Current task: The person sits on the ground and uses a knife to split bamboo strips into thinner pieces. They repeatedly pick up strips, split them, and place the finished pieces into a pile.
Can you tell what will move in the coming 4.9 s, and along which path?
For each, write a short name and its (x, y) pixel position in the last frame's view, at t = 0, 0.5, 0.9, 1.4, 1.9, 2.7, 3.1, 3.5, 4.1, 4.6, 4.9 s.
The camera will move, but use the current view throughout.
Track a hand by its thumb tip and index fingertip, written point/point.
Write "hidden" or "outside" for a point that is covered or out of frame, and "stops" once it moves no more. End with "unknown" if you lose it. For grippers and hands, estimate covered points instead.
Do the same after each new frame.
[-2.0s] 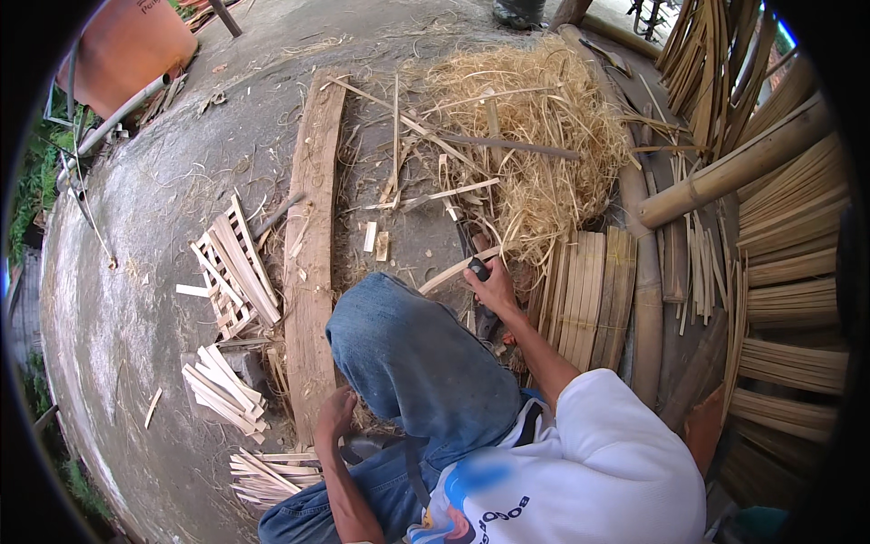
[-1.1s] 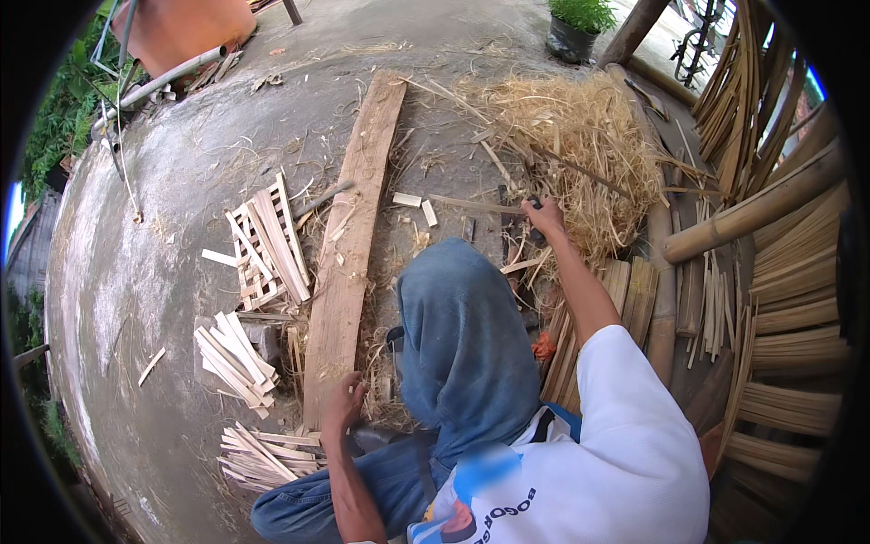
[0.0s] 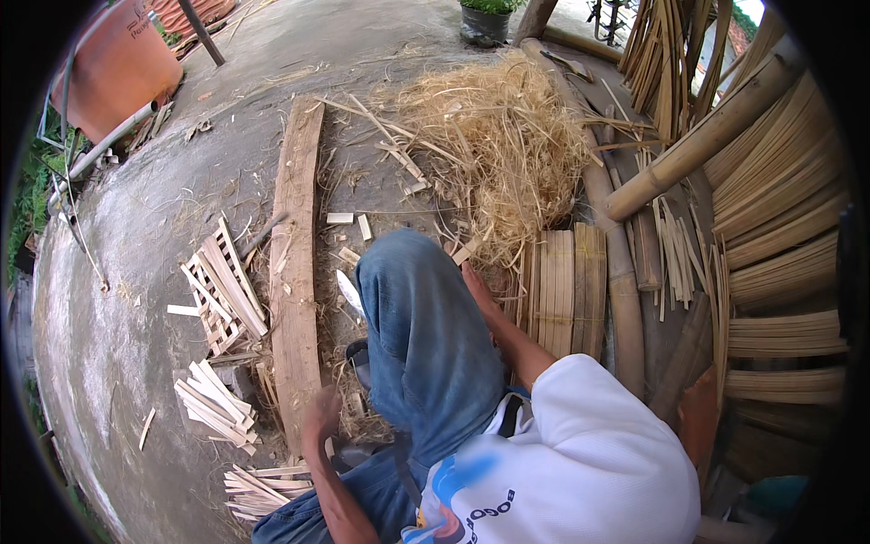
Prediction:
wooden-handled knife: hidden hidden hidden (515, 301) (468, 164) (334, 355) (354, 271) (425, 154) (259, 382) (264, 358) (316, 238)
left hand: (340, 396)/(333, 385) (340, 371)/(336, 361) (339, 372)/(334, 364) (333, 377)/(330, 368) (280, 375)/(274, 371) (237, 392)/(238, 388) (252, 398)/(252, 394) (296, 382)/(279, 380) (341, 402)/(285, 402) (342, 396)/(287, 400) (308, 375)/(281, 380)
right hand: (448, 281)/(465, 269) (494, 333)/(491, 333) (488, 337)/(485, 328) (522, 314)/(536, 305) (512, 195)/(522, 167) (353, 325)/(354, 311) (377, 243)/(385, 237) (432, 152)/(448, 146) (281, 352)/(278, 335) (280, 329)/(283, 311) (336, 240)/(345, 246)

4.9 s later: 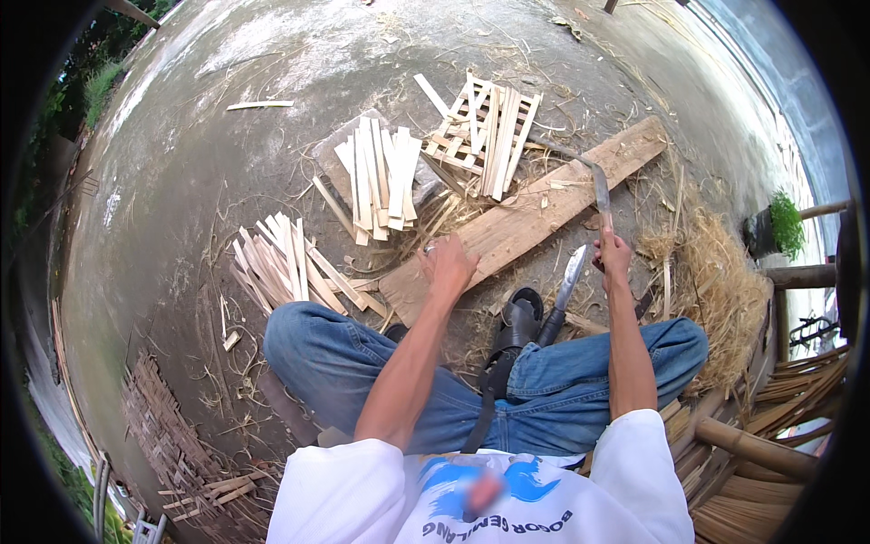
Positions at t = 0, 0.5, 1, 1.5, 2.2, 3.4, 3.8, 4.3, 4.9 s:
wooden-handled knife: (604, 211) (603, 244) stops
large bunch of short pale bamboo strips: (379, 174) (373, 169) (375, 163) (378, 164) (363, 161) (368, 174) (368, 174) (368, 174) (372, 166)
short tan bamboo strip: (334, 207) (334, 207) (334, 207) (334, 207) (334, 207) (333, 205) (314, 208) (340, 173) hidden
short yellowish bamboo strip: (522, 143) (522, 143) (522, 143) (522, 143) (522, 143) (539, 134) (429, 166) (399, 164) (404, 164)
left hand: (476, 261)/(446, 234) (414, 185)/(343, 179) (400, 191)/(343, 180) (395, 190)/(346, 179) (382, 185)/(336, 183) (347, 229)/(338, 232) (322, 224)/(318, 225) (343, 190)/(343, 187) (358, 186)/(338, 187)
right hand: (605, 228)/(598, 237) (590, 263)/(604, 264) (578, 272)/(595, 268) (577, 274)/(593, 269) (583, 258)/(599, 250) (538, 145)/(539, 145) (441, 183)/(441, 180) (413, 191)/(415, 186) (424, 187)/(427, 178)

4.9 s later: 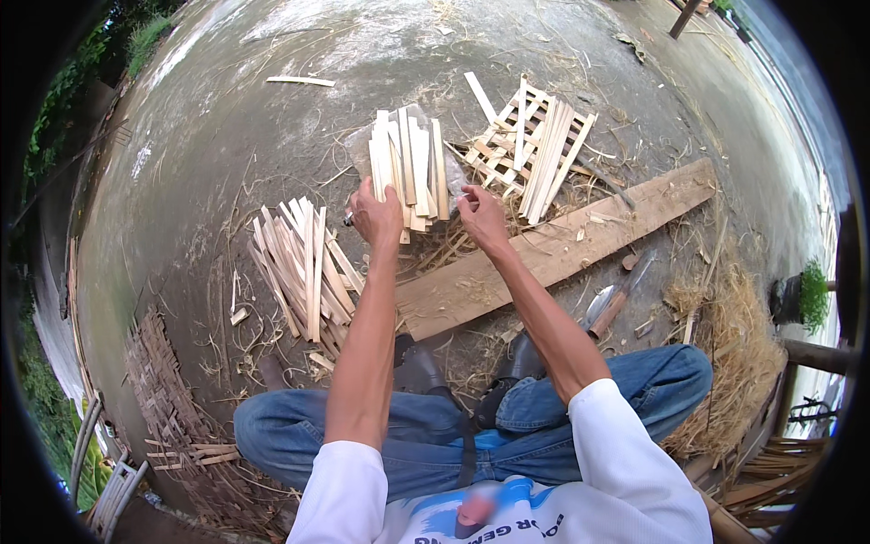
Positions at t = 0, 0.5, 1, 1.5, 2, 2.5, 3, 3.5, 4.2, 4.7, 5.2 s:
large bunch of short pale bamboo strips: (405, 166) (406, 164) (401, 164) (390, 151) (393, 163) stops
small bunch of narrow bamboo strips: (548, 159) (548, 159) (548, 159) (548, 159) (550, 148) (558, 156) (550, 149) (553, 150) (563, 118) (540, 126) (540, 126)
short flat pale bamboo strip: (480, 98) (480, 98) (480, 98) (480, 98) (480, 98) (480, 98) (480, 98) (480, 98) (480, 98) (475, 96) (461, 93)
left hand: (387, 185)/(367, 181) (388, 183)/(387, 196) (366, 171)/(395, 182) (387, 166)/(386, 181) (371, 188)/(367, 190) (462, 345)/(453, 328) (458, 345)/(449, 330) (462, 345)/(455, 330) (467, 347)/(460, 332) (476, 349)/(469, 329) (473, 343)/(468, 319)
right hand: (458, 197)/(463, 187) (408, 190)/(438, 182) (387, 190)/(430, 173) (393, 176)/(428, 150) (507, 186)/(530, 178) (536, 207)/(555, 200) (526, 195)/(553, 200) (534, 199)/(549, 201) (546, 151)/(548, 158) (488, 125)/(496, 119) (493, 119)/(493, 112)

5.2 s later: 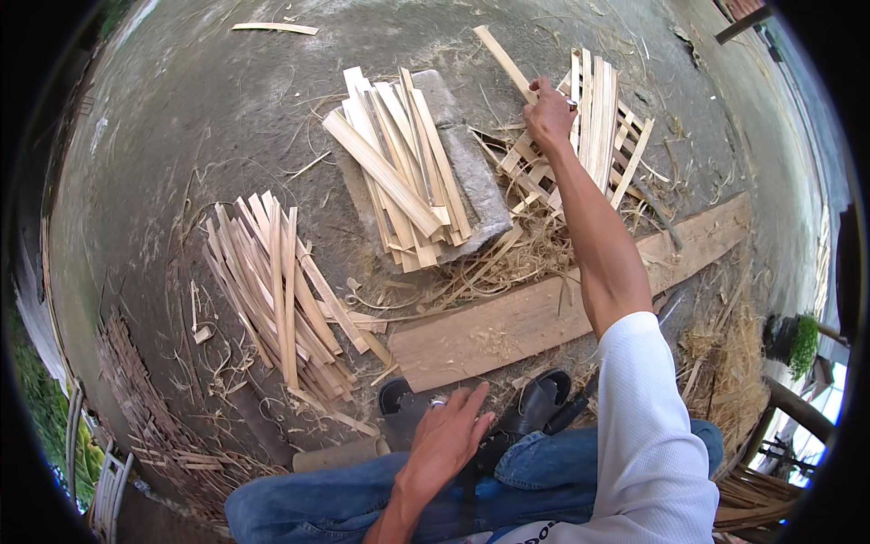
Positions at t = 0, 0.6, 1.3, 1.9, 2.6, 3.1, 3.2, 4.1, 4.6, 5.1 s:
wooden-handled knife: (663, 317) (663, 317) (653, 322) (646, 323) (648, 321) (642, 324) (643, 322) (646, 312) (659, 372) (648, 542)
short flat pale bamboo strip: (506, 64) (446, 164) (434, 211) hidden hidden hidden hidden hidden hidden hidden
left hand: (491, 419)/(485, 385) (491, 408)/(484, 382) (484, 394)/(493, 374) (255, 513)/(249, 502) (376, 481)/(374, 473) (395, 484)/(394, 478) (398, 484)/(397, 478) (393, 483)/(393, 480) (397, 484)/(398, 477) (351, 484)/(356, 480)
right hand: (535, 101)/(534, 91) (479, 187)/(481, 178) (633, 290)/(644, 291) (612, 322)/(623, 331) (620, 314)/(630, 325) (607, 311)/(617, 324) (607, 311)/(617, 324) (626, 314)/(630, 329) (644, 388)/(626, 371) outside/(611, 539)

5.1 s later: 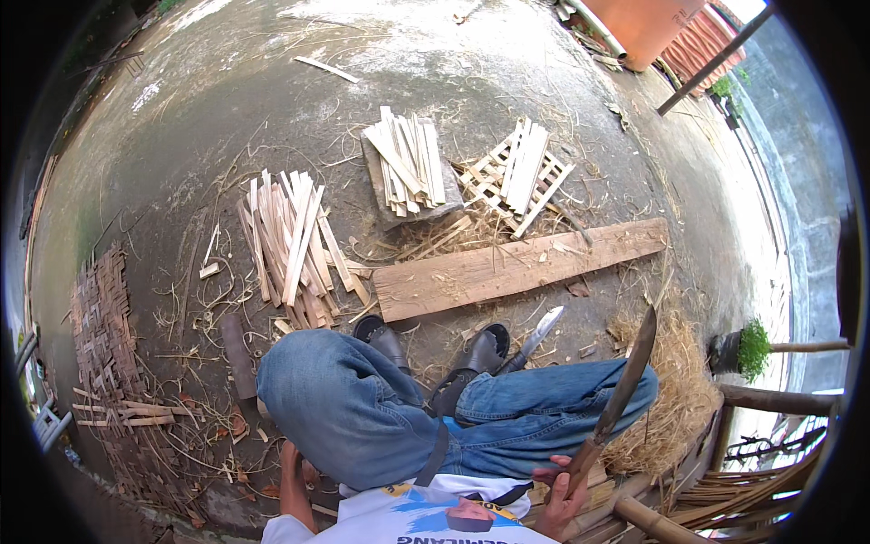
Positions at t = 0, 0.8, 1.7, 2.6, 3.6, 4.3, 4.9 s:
wooden-handled knife: (608, 422) (489, 229) hidden (490, 251) (489, 260) stops
left hand: (312, 420)/(315, 422) (214, 386)/(205, 392) (280, 458)/(289, 459) (207, 398)/(193, 381) (520, 234)/(518, 228) (511, 210)/(504, 205) (528, 221)/(521, 213)
right hand: (567, 468)/(571, 449) (504, 247)/(497, 255) (510, 255)/(510, 266) (487, 280)/(504, 279) (546, 531)/(552, 535) outside outside

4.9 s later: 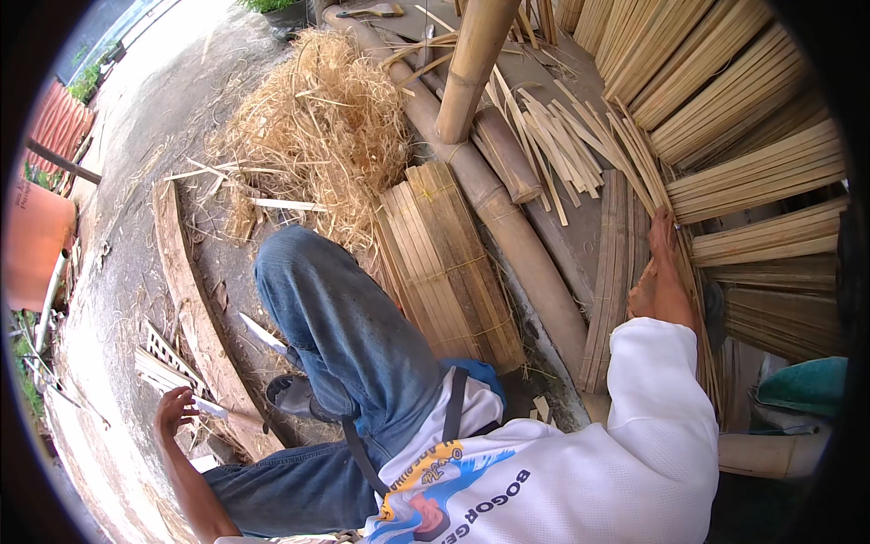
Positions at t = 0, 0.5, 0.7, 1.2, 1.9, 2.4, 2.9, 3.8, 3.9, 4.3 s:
long thin bamboo strips: (658, 204) (659, 195) (663, 186) (643, 154) (647, 186) (672, 234) (673, 237) (592, 87) (570, 65) (592, 102)
orange clay roof tile: (643, 295) (643, 295) (643, 295) (641, 271) (626, 273) (630, 281) (608, 290) stops
left hand: (186, 394)/(188, 391) (187, 389)/(189, 387) (189, 389)/(191, 387) (192, 384)/(193, 382) (201, 384)/(202, 382) (205, 359)/(204, 354) (207, 367)/(206, 363) (212, 365)/(210, 359) (211, 365)/(208, 359) (216, 359)/(214, 353)
right hand: (654, 221)/(657, 210) (663, 209)/(665, 207) (670, 199)/(669, 196) (641, 158)/(643, 154) (637, 181)/(650, 174) (662, 237)/(675, 241) (660, 243)/(669, 239) (582, 81)/(584, 81) (564, 60)/(568, 64) (582, 94)/(584, 98)

